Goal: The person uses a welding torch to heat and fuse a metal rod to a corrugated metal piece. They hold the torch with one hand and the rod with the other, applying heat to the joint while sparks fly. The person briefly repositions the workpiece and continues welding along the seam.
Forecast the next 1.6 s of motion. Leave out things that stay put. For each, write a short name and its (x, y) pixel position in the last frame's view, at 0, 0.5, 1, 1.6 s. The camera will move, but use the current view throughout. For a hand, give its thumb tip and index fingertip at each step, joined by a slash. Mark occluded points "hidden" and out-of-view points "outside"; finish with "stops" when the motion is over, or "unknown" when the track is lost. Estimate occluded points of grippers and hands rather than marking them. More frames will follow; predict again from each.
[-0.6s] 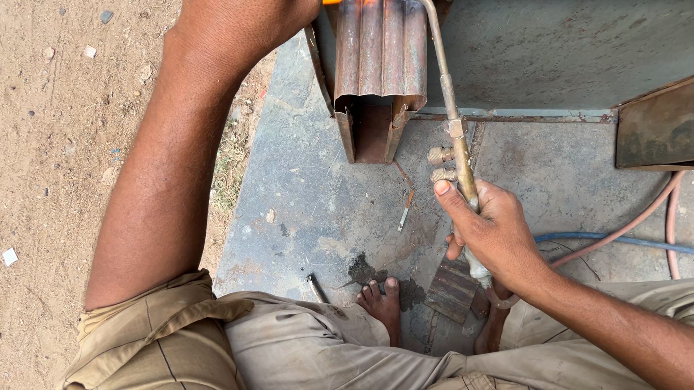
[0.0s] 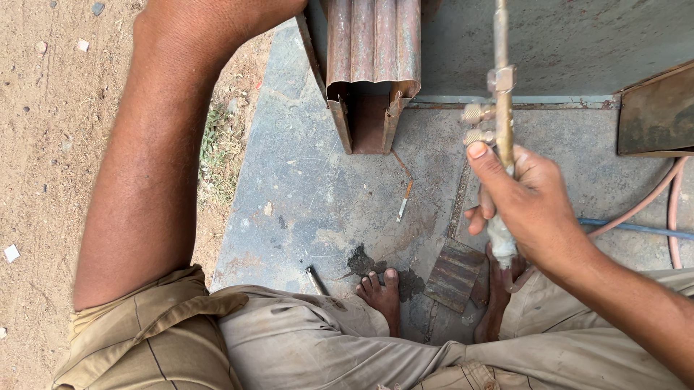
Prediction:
brass gas welding torch with hoses: (504, 135) (688, 203) (680, 227) outside
right hand: (474, 149)/(468, 176) (669, 118)/(642, 149) outside/(683, 164) (676, 57)/(637, 108)

